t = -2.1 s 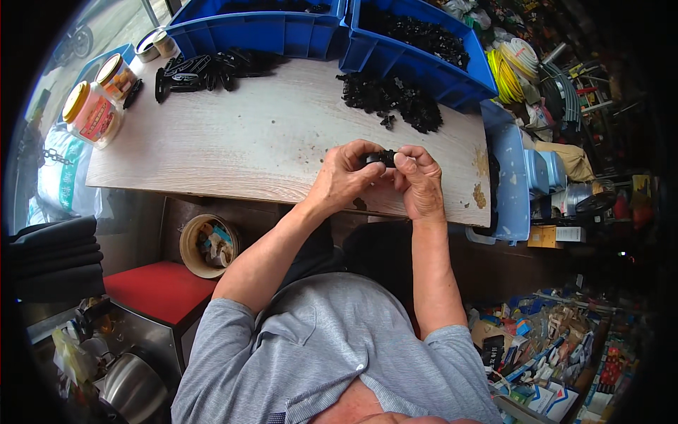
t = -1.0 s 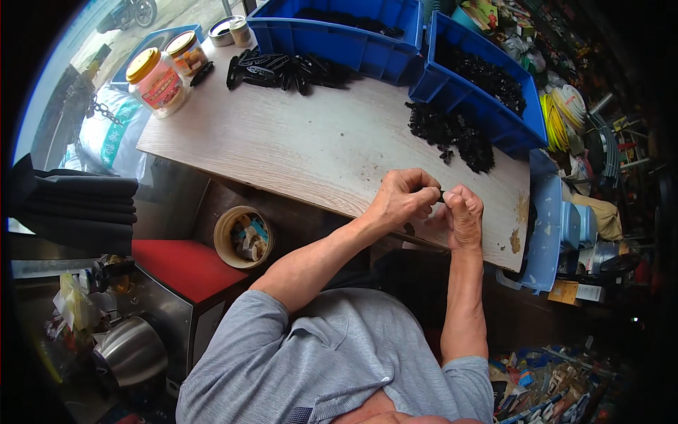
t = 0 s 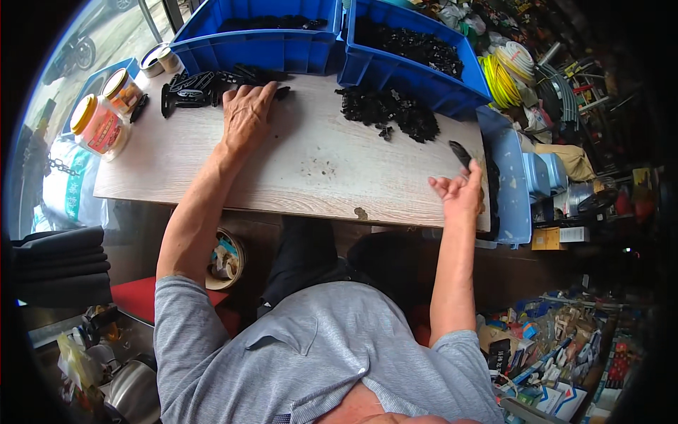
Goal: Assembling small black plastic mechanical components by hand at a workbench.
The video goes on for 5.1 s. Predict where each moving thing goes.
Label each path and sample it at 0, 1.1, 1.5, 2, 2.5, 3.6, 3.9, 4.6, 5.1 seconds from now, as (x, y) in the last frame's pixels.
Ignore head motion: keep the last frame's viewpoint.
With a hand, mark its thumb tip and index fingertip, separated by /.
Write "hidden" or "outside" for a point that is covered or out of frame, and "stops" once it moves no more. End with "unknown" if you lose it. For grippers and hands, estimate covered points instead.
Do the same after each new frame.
black oblong plastic housing: (275, 93) (292, 116) (292, 116) (292, 116) (292, 116) (364, 163) (365, 162) (369, 165) (476, 152)
small black insert with spring: hidden (386, 134) (380, 132) (373, 147) (365, 152) (382, 160) hidden hidden hidden
left hand: (269, 101)/(273, 86) (354, 167)/(353, 161) (354, 169)/(354, 163) (368, 140)/(361, 138) (356, 145)/(359, 152) (375, 169)/(375, 157) (371, 159)/(372, 158) (364, 157)/(361, 152) (255, 112)/(255, 95)
right hand: (474, 160)/(459, 169) (386, 135)/(389, 140) (383, 133)/(387, 136) (375, 151)/(376, 153) (366, 160)/(370, 151) (388, 158)/(390, 152) (382, 159)/(384, 151) (384, 158)/(388, 174) (474, 156)/(464, 165)

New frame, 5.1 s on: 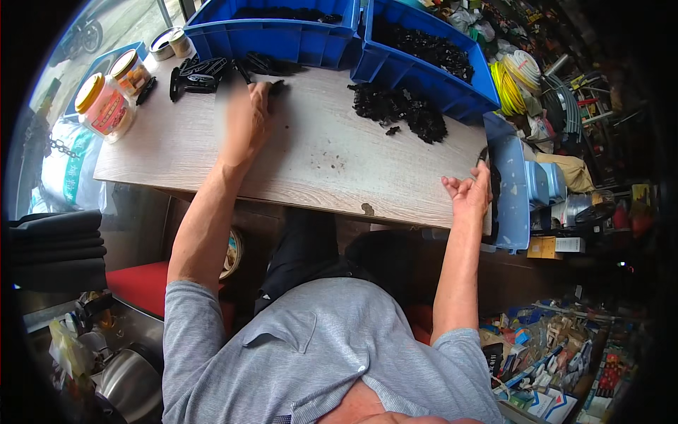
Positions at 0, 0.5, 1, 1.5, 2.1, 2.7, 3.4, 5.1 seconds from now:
black oblong plastic housing: (272, 89) (299, 114) (298, 115) (298, 115) (298, 115) (317, 124) (373, 161) (378, 163)
small black insert with spring: hidden hidden (398, 136) (393, 144) (388, 155) (392, 149) (386, 158) hidden
left hand: (266, 102)/(268, 85) (298, 119)/(296, 101) (366, 159)/(363, 153) (387, 143)/(389, 145) (352, 135)/(343, 125) (310, 140)/(311, 125) (383, 170)/(381, 159) (379, 162)/(378, 158)
right hand: (480, 160)/(470, 169) (408, 129)/(411, 140) (398, 131)/(401, 138) (397, 149)/(397, 145) (397, 150)/(397, 149) (402, 147)/(401, 149) (395, 155)/(396, 151) (390, 157)/(390, 153)

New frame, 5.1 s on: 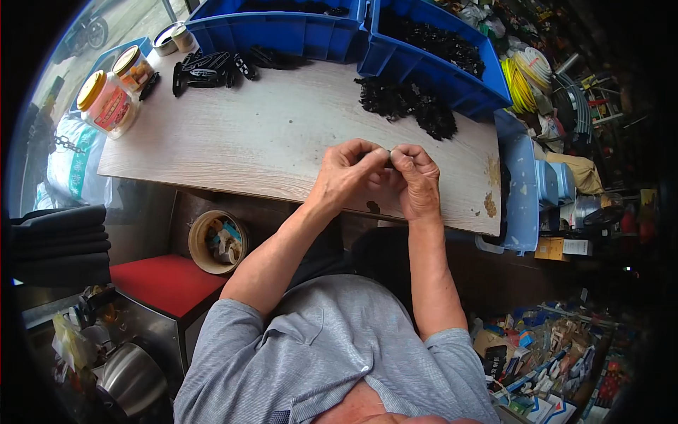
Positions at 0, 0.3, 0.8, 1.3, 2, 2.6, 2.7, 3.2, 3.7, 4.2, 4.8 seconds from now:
black oblong plastic housing: (383, 159) (380, 156) (393, 160) (487, 166) hidden hidden hidden hidden hidden hidden hidden
black oblong plastic housing: hidden hidden hidden hidden (312, 114) (309, 118) (309, 118) (309, 118) (309, 118) (316, 114) (395, 161)
small black insert with spring: hidden hidden hidden hidden (443, 139) (434, 139) (432, 144) (414, 157) (411, 153) (409, 156) (409, 160)
left hand: (385, 158)/(385, 154) (375, 152)/(376, 154) (361, 138)/(359, 124) (277, 78)/(291, 60) (302, 122)/(307, 108) (347, 150)/(353, 135) (373, 159)/(378, 141) (408, 156)/(412, 149) (405, 151)/(404, 154) (308, 125)/(306, 108) (397, 167)/(399, 157)
right hand: (397, 153)/(397, 149) (392, 150)/(392, 164) (408, 159)/(411, 177) (500, 166)/(486, 182) (442, 139)/(446, 139) (438, 144)/(440, 148) (439, 147)/(437, 153) (422, 156)/(418, 164) (421, 156)/(418, 153) (420, 156)/(419, 155) (416, 160)/(418, 156)

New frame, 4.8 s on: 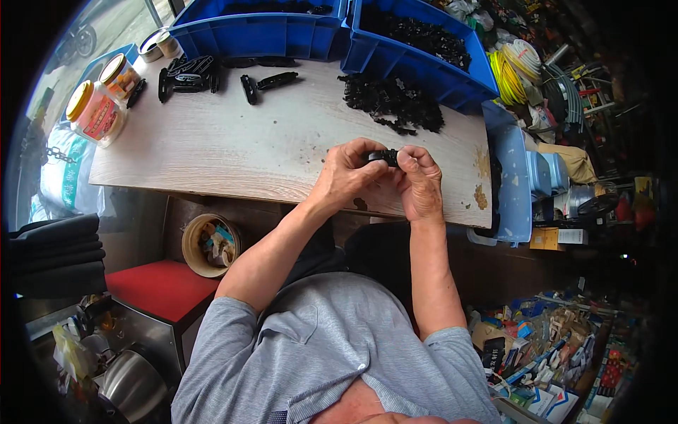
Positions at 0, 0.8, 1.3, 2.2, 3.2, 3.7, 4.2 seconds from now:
black oblong plastic housing: (381, 158) (384, 161) (470, 150) hidden hidden hidden hidden
black oblong plastic housing: (278, 81) (278, 81) (276, 76) (303, 103) (303, 103) (300, 103) (324, 120)
small black insert with spring: hidden hidden hidden (404, 132) (387, 146) (389, 146) (393, 144)
left hand: (384, 163)/(385, 153) (379, 155)/(379, 159) (279, 86)/(282, 75) (357, 150)/(360, 137) (379, 144)/(380, 146) (320, 115)/(309, 104) (315, 133)/(316, 116)
right hand: (403, 156)/(405, 151) (393, 156)/(396, 173) (477, 156)/(465, 170) (409, 134)/(412, 135) (387, 152)/(390, 144) (396, 148)/(397, 146) (402, 147)/(401, 143)

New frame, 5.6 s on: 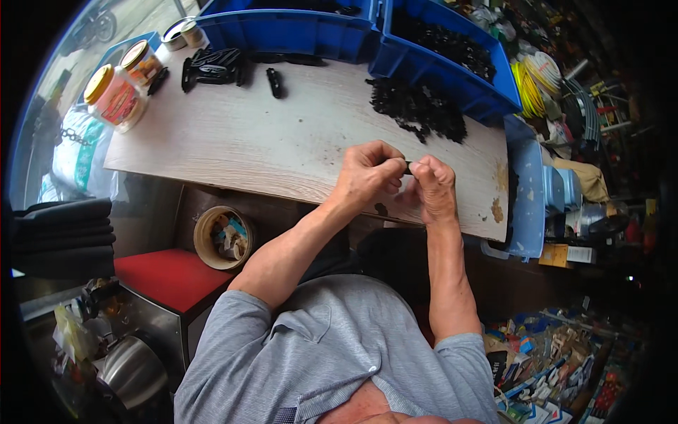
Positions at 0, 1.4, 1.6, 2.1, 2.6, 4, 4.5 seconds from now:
black oblong plastic housing: (274, 83) (331, 118) (325, 117) (325, 117) (333, 116) (393, 164) (471, 157)
small black insert with spring: hidden (417, 135) (423, 143) (401, 153) (403, 150) hidden hidden
left hand: (400, 160)/(400, 164) (340, 127)/(344, 113) (387, 156)/(386, 138) (398, 143)/(398, 150) (327, 124)/(328, 108) (389, 157)/(389, 161) (304, 70)/(309, 53)
right hand: (413, 162)/(416, 178) (416, 139)/(420, 144) (421, 148)/(423, 152) (405, 156)/(406, 157) (414, 153)/(412, 155) (400, 159)/(407, 177) (481, 165)/(470, 178)

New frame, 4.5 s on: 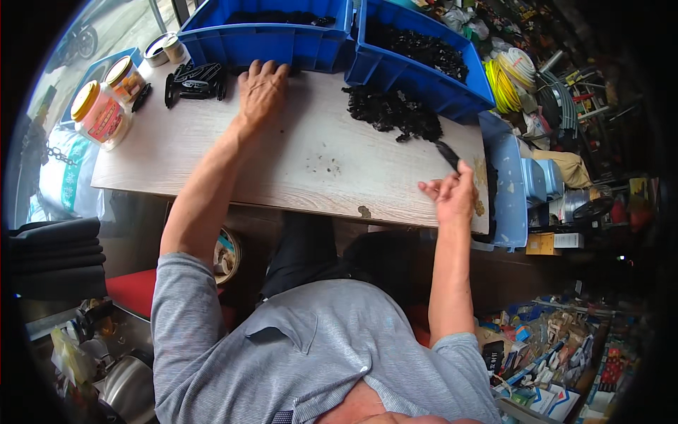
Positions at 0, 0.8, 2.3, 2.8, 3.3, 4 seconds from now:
black oblong plastic housing: (283, 71) (313, 110) (312, 120) (312, 120) (312, 120) (354, 146)
small black insert with spring: hidden (402, 138) (404, 148) (397, 160) (393, 161) (396, 157)
left hand: (284, 82)/(288, 64) (307, 114)/(308, 102) (386, 149)/(392, 151) (387, 158)/(387, 156) (385, 162)/(383, 155) (349, 153)/(349, 141)
right hand: (460, 163)/(450, 176) (405, 142)/(407, 135) (404, 156)/(404, 152) (396, 167)/(398, 157) (394, 167)/(396, 159) (407, 160)/(403, 156)

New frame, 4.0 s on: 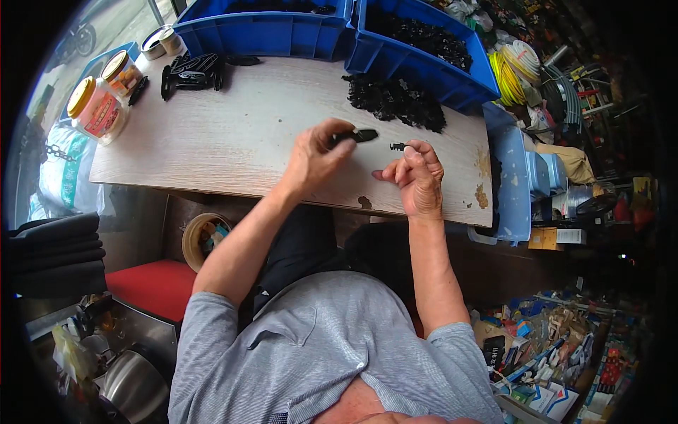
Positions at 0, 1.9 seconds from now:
black oblong plastic housing: (355, 136) (395, 150)
left hand: (350, 142)/(350, 130) (159, 85)/(151, 70)
right hand: (410, 150)/(406, 146) (412, 149)/(413, 165)

